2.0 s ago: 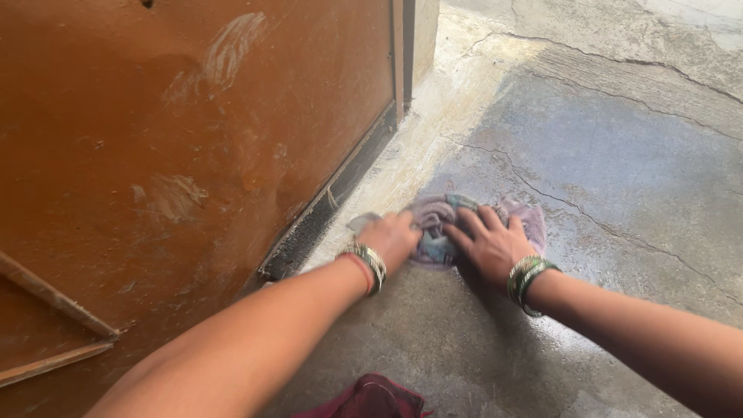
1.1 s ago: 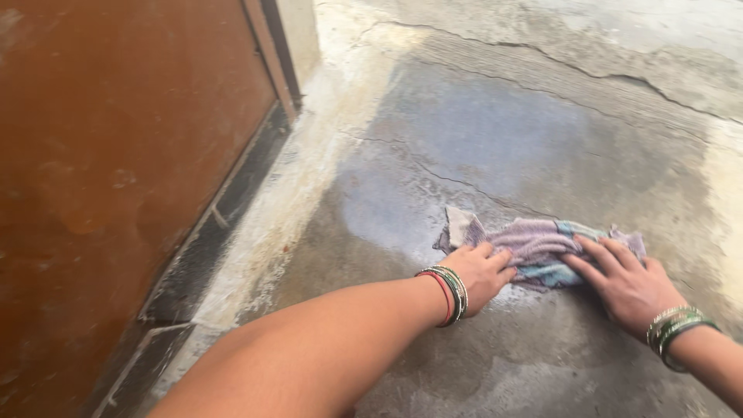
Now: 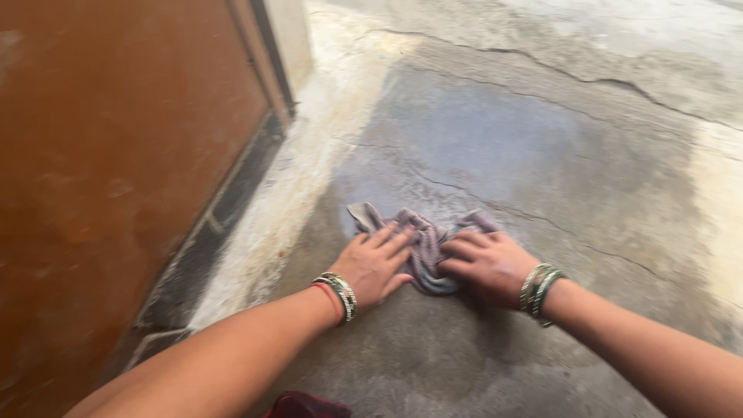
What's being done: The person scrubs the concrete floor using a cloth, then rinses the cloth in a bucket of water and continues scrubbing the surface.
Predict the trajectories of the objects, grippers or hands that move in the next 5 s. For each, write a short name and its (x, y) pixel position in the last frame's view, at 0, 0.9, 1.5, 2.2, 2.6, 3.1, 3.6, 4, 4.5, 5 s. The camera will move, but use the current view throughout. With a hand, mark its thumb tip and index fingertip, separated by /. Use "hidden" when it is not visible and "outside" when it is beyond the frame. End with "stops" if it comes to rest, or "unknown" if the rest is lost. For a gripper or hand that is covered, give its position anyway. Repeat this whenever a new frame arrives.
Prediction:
purple patterned cloth: (425, 246) (538, 334) (632, 412) (510, 377) (573, 347) (674, 368) (678, 320) (691, 355) (679, 354) (678, 363)
left hand: (408, 280)/(408, 248) (472, 340)/(505, 324) outside (418, 390)/(438, 365) (518, 363)/(529, 326) (650, 377)/(644, 335) (645, 349)/(644, 310) (645, 357)/(643, 320) (642, 361)/(641, 322) (634, 365)/(637, 325)
right hand: (467, 280)/(441, 264) outside/(518, 351) outside/(644, 403) outside/(504, 400) (646, 400)/(611, 346) outside/(690, 369) (681, 367)/(682, 283) outside/(711, 327) outside/(696, 322) outside/(699, 329)

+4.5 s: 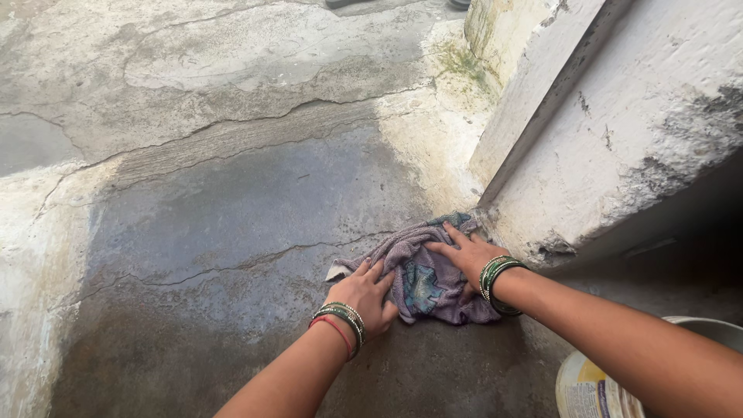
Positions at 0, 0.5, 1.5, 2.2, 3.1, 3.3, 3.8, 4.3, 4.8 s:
purple patterned cloth: (420, 275) (423, 283) (395, 327) outside (338, 412) (349, 373) (340, 391) (332, 321) (325, 318)
left hand: (393, 303)/(388, 270) (392, 310)/(388, 274) (334, 370)/(340, 359) outside outside/(268, 412) (278, 405)/(272, 385) outside/(286, 417) (313, 390)/(285, 387) (305, 361)/(283, 358)
right hand: (465, 308)/(423, 243) (469, 321)/(426, 246) (440, 365)/(399, 295) outside/(363, 394) outside (413, 355)/(365, 341) outside (372, 346)/(331, 321) (360, 341)/(334, 319)

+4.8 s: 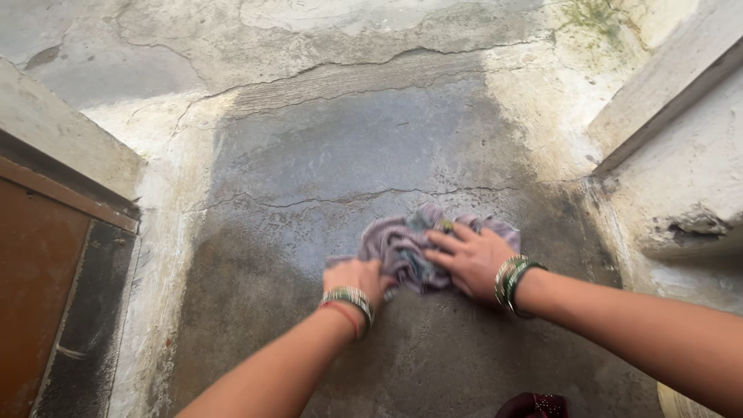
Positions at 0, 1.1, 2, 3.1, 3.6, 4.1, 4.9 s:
purple patterned cloth: (418, 250) (431, 278) (426, 276) (453, 255) (456, 241) (468, 230) (498, 208)
left hand: (396, 285)/(374, 280) (404, 325)/(390, 317) (407, 317)/(392, 267) (437, 310)/(430, 271) (432, 259)/(425, 221) (433, 272)/(436, 234) (475, 257)/(484, 223)
right hand: (452, 276)/(427, 251) (467, 313)/(428, 290) (436, 343)/(417, 269) (458, 329)/(453, 263) (453, 297)/(448, 221) (465, 289)/(464, 223) (505, 256)/(503, 197)

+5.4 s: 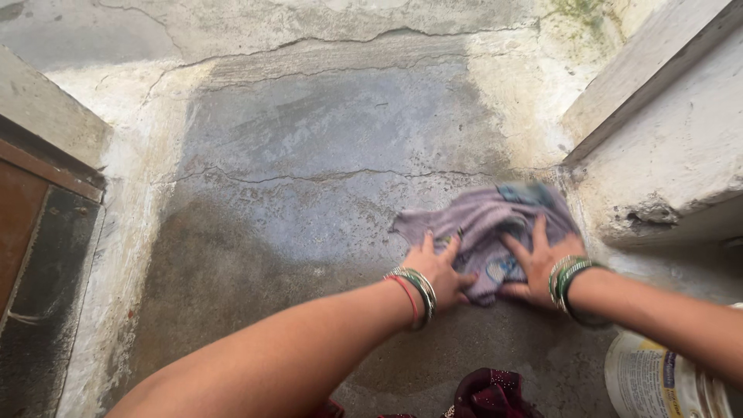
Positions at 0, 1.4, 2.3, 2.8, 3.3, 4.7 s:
purple patterned cloth: (488, 236) (441, 233) (464, 194) (392, 195) (366, 215) (472, 223)
left hand: (469, 305)/(476, 280) (373, 243)/(378, 225) (447, 269)/(437, 226) (356, 230)/(344, 197) (354, 248)/(337, 220) (452, 316)/(440, 263)
right hand: (499, 291)/(504, 233) (460, 289)/(432, 218) (509, 225)/(494, 190) (427, 232)/(406, 198) (427, 238)/(400, 221) (529, 239)/(503, 206)

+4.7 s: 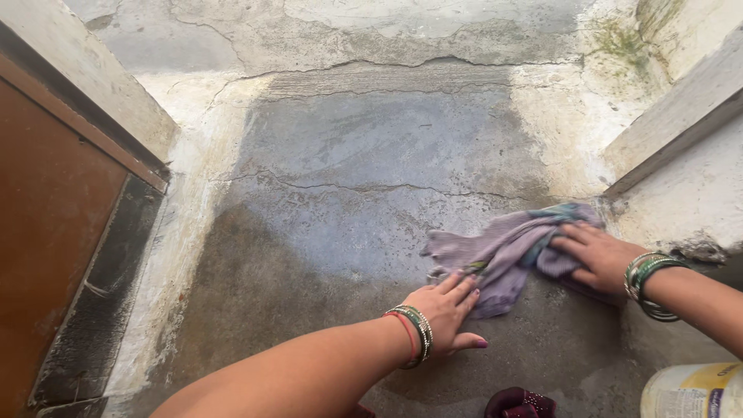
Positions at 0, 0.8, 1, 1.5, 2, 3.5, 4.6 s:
purple patterned cloth: (511, 252) (465, 240) (511, 218) (450, 253) (476, 239) (488, 199) (354, 208)
left hand: (485, 343)/(476, 288) (463, 329)/(454, 271) (482, 310)/(468, 257) (395, 327)/(406, 285) (446, 317)/(439, 277) (455, 228)/(454, 215) (275, 198)/(276, 191)
right hand: (569, 275)/(543, 239) (524, 264)/(482, 244) (563, 220)/(536, 199) (496, 299)/(441, 282) (551, 267)/(506, 240) (493, 210)/(502, 180) (412, 186)/(401, 190)

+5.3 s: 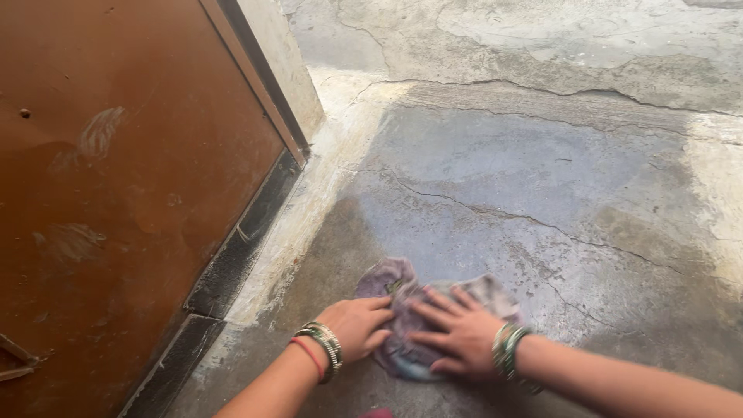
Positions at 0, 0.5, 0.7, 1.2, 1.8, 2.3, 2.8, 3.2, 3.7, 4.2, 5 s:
purple patterned cloth: (424, 316) (481, 267) (562, 259) (449, 252) (340, 306) (536, 263) (474, 293) (342, 333) (327, 308) (399, 299) outside
left hand: (385, 337)/(391, 318) (458, 336)/(456, 291) (541, 347)/(533, 295) (419, 319)/(408, 281) (334, 354)/(318, 320) (544, 366)/(541, 315) (453, 359)/(458, 333) (316, 396)/(320, 366) (335, 408)/(330, 365) (368, 405)/(373, 358) outside
right hand: (436, 368)/(411, 335) (518, 281)/(513, 248) (591, 269)/(600, 239) (445, 255)/(458, 226) (380, 344)/(351, 317) (573, 270)/(556, 238) (470, 344)/(480, 290) (372, 378)/(350, 333) (372, 304)/(339, 282) (479, 311)/(435, 275) outside/(191, 411)

